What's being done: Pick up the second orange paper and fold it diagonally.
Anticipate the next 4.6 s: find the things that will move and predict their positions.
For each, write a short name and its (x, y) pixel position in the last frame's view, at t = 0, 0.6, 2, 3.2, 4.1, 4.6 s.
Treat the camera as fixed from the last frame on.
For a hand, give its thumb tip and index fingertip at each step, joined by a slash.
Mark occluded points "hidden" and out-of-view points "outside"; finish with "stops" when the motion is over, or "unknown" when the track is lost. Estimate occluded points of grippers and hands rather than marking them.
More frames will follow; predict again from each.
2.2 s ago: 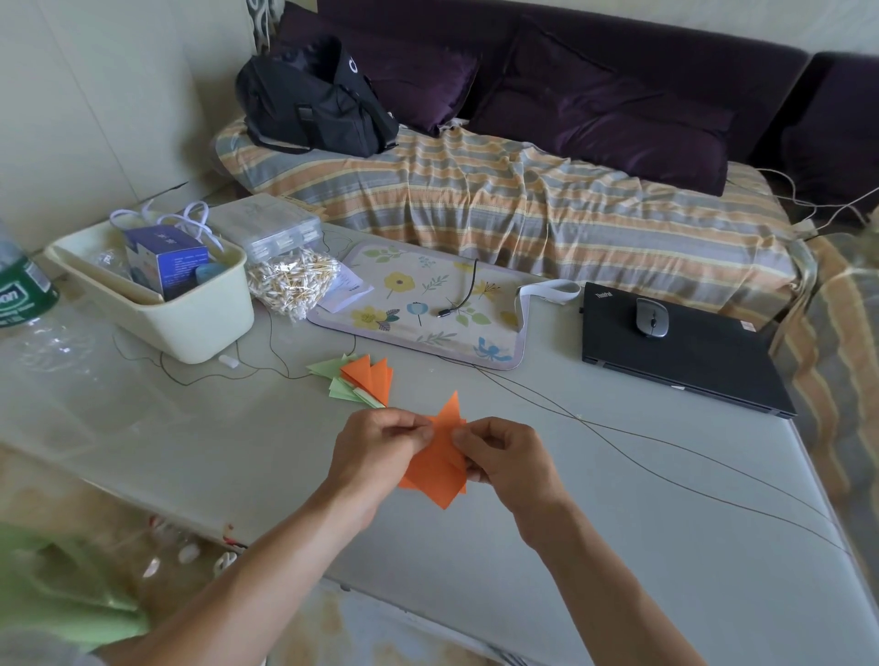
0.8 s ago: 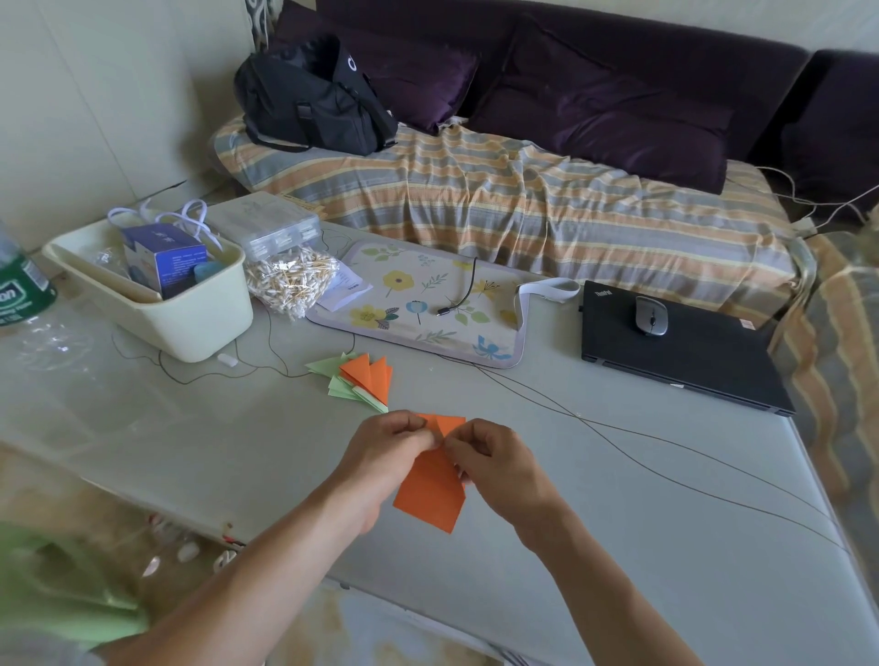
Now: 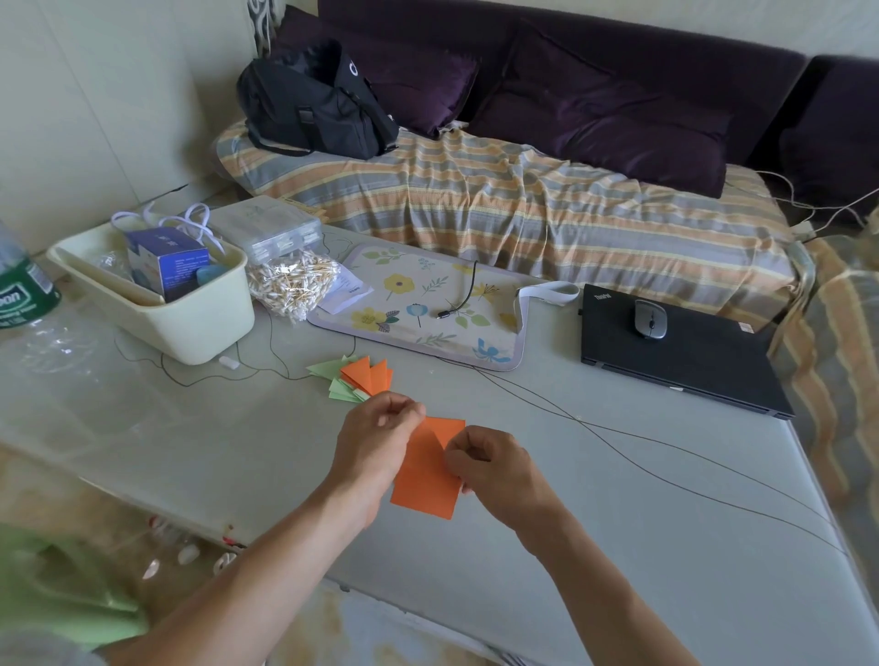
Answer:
orange origami paper: (427, 471) (440, 476) (440, 444) (440, 443) (449, 451) (444, 455)
left hand: (422, 404)/(421, 418) (409, 434)/(410, 426) (417, 429)/(420, 429) (433, 420)/(419, 425) stops
right hand: (453, 456)/(453, 470) (463, 454)/(460, 461) (457, 454)/(462, 439) (472, 446)/(457, 446) (457, 430)/(454, 445) (450, 429)/(447, 449)

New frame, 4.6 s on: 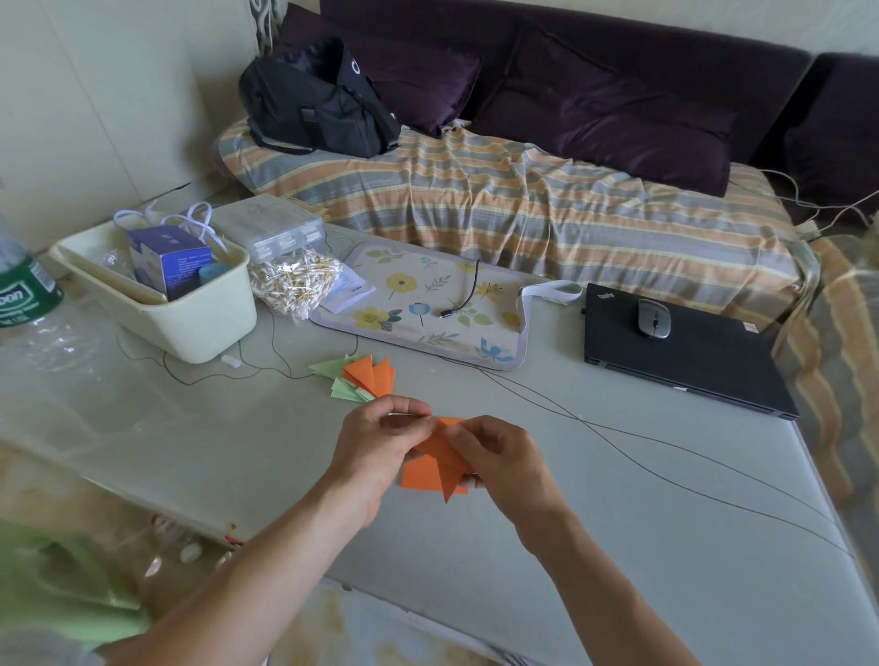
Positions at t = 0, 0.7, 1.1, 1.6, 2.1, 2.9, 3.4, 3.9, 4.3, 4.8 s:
orange origami paper: (446, 455) (451, 452) (456, 469) (442, 447) (442, 461) (453, 435) (442, 427) (446, 443) (449, 447) (450, 450)
left hand: (437, 423)/(429, 414) (440, 418)/(439, 427) (448, 443)/(454, 444) (436, 429)/(438, 437) (439, 437)/(436, 446) (441, 452)/(438, 448) (432, 430)/(434, 438) (440, 431)/(424, 425) (447, 429)/(437, 420) (441, 425)/(446, 427)

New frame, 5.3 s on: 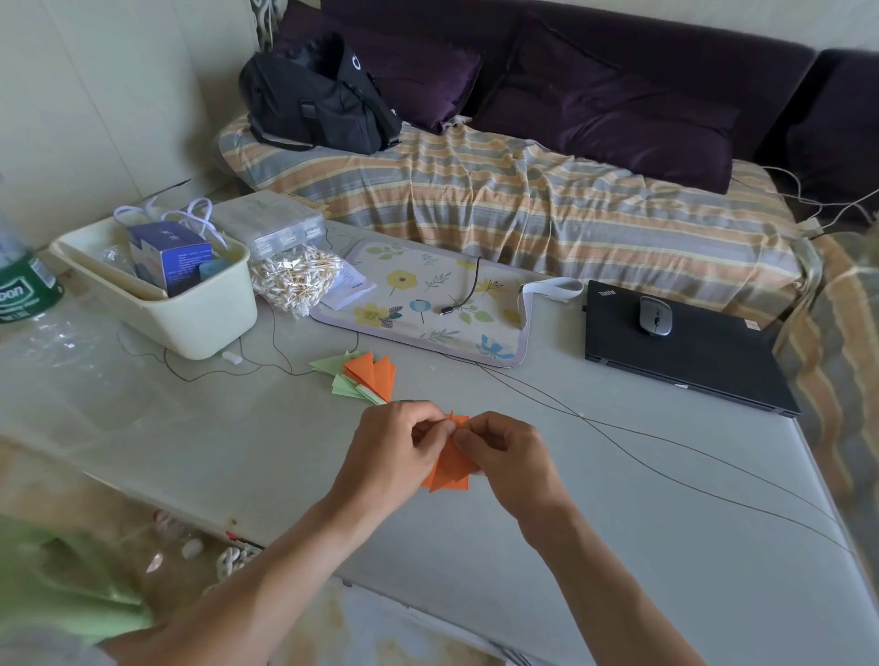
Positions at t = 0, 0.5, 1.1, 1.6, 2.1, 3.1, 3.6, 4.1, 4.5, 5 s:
orange origami paper: (450, 457) (448, 462) (458, 464) (459, 466) (455, 456) (453, 436) (453, 434) (456, 447) (449, 465) (444, 469)
left hand: (449, 421)/(447, 437) (444, 420)/(446, 439) (455, 443)/(449, 465) (450, 447)/(446, 461) (447, 433)/(437, 457) (444, 442)/(454, 422) (457, 448)/(465, 438) (464, 454)/(446, 433) (442, 437)/(446, 439) (428, 433)/(440, 440)
right hand: (454, 432)/(455, 445) (452, 433)/(455, 436) (460, 434)/(465, 446) (463, 426)/(460, 438) (460, 427)/(456, 442) (477, 437)/(461, 436) (471, 431)/(455, 437) (465, 431)/(454, 433) stops

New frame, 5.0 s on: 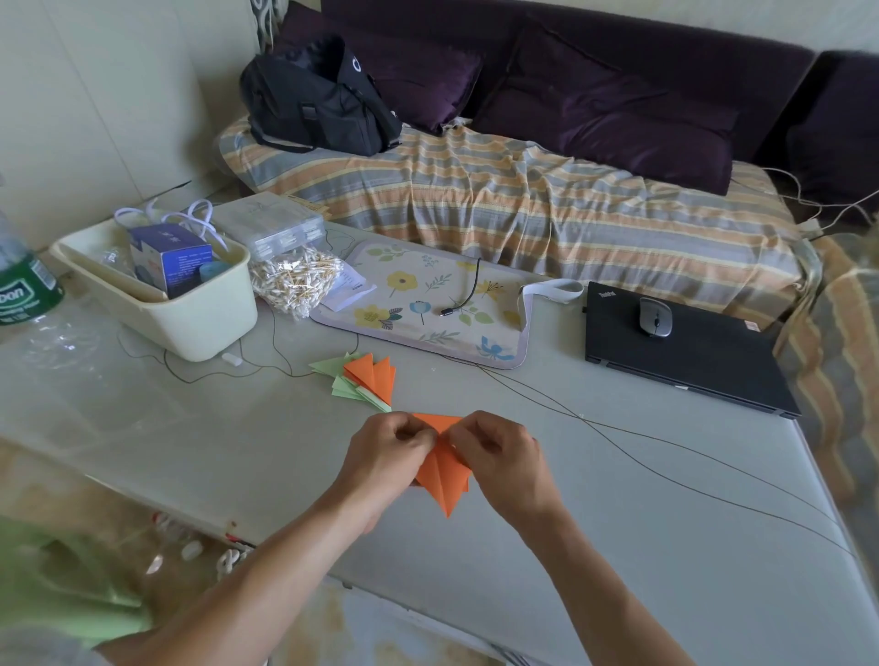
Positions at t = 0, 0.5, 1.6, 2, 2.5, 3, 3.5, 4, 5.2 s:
orange origami paper: (444, 471) (461, 471) (445, 445) (435, 446) (446, 429) (449, 446) (446, 451) (445, 454) (453, 453)
left hand: (428, 435)/(440, 442) (446, 447)/(455, 443) (428, 440)/(431, 424) (428, 417)/(417, 418) (426, 451)/(450, 449) (418, 452)/(451, 465) (418, 455)/(452, 469) (432, 444)/(457, 472) (437, 454)/(446, 487)
right hand: (460, 436)/(456, 454) (465, 442)/(460, 450) (465, 447)/(459, 452) (451, 452)/(451, 454) (464, 460)/(456, 465) (465, 454)/(452, 445) (467, 455)/(462, 445) (452, 460)/(459, 452) (469, 426)/(485, 461)

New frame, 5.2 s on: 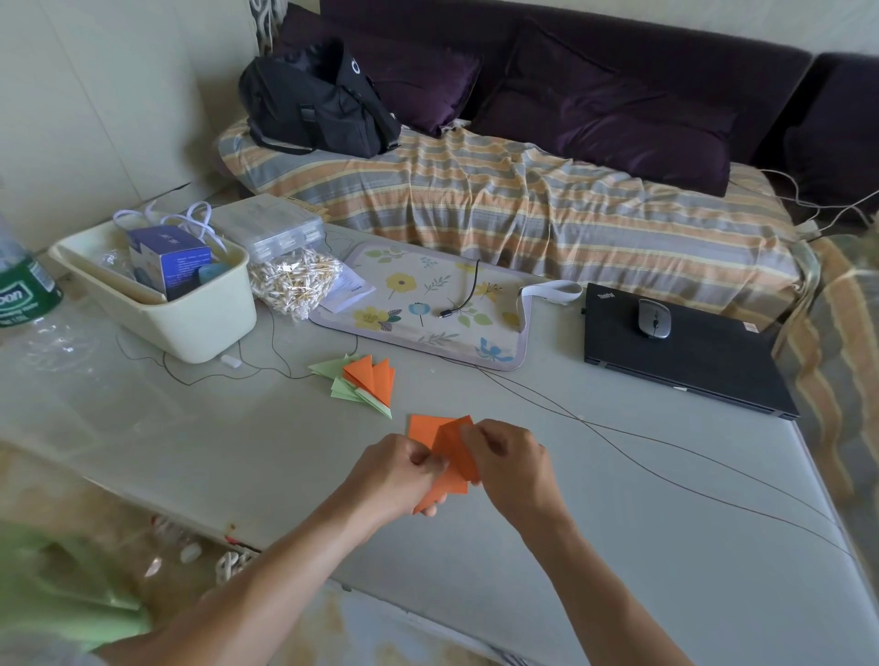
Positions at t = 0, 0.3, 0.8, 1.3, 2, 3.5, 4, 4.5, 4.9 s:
orange origami paper: (452, 455) (444, 461) (443, 453) (445, 461) (434, 434) (454, 470) (443, 460) (444, 459) (435, 446)
left hand: (436, 456)/(445, 490) (438, 440)/(443, 476) (442, 448)/(441, 472) (458, 416)/(440, 440) (421, 419)/(421, 430) (448, 452)/(448, 450) (434, 437)/(445, 438) (432, 436)/(443, 435) (426, 423)/(434, 427)
right hand: (468, 428)/(484, 463) (451, 413)/(460, 446) (457, 442)/(452, 440) (462, 437)/(461, 435) (441, 456)/(441, 460) (461, 439)/(453, 449) (455, 441)/(447, 456) (453, 438)/(452, 456) (452, 436)/(457, 455)

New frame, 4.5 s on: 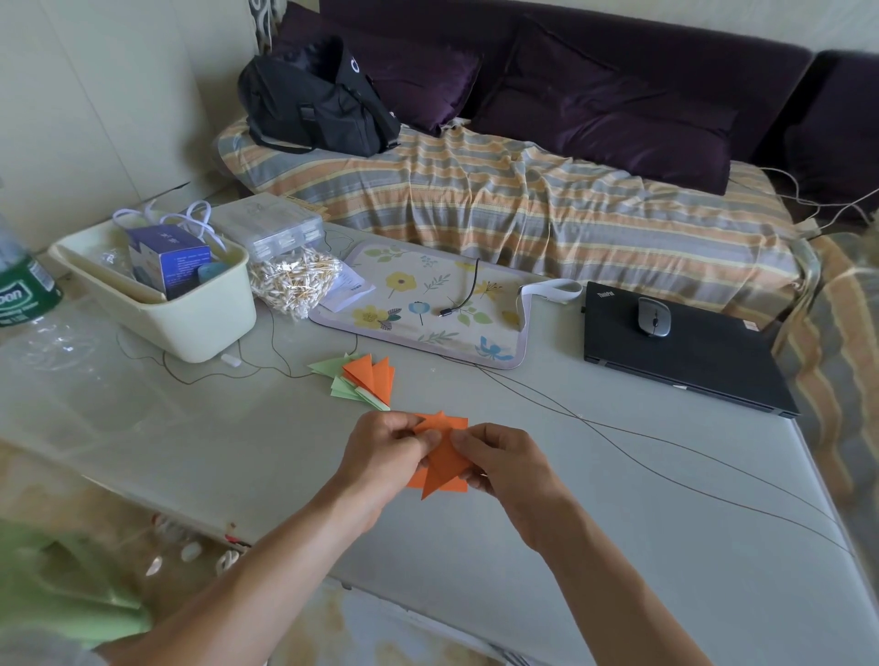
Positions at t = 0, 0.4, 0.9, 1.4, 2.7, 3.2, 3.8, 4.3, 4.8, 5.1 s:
orange origami paper: (444, 457) (435, 445) (450, 430) (447, 430) (451, 456) (453, 445) (447, 451) (456, 444) (455, 451) (455, 455)
left hand: (432, 434)/(443, 433) (426, 421)/(434, 425) (439, 443)/(439, 461) (438, 445)/(435, 458) (430, 431)/(440, 429) (447, 443)/(445, 435) (432, 427)/(432, 429) (455, 439)/(460, 427) (451, 437)/(457, 440) (447, 444)/(456, 448)
right hand: (453, 436)/(452, 454) (452, 435)/(457, 454) (471, 429)/(474, 444) (468, 430)/(467, 440) (458, 435)/(457, 447) (465, 426)/(461, 433) (456, 436)/(450, 445) (464, 429)/(457, 437) (460, 434)/(455, 442) (452, 434)/(461, 445)

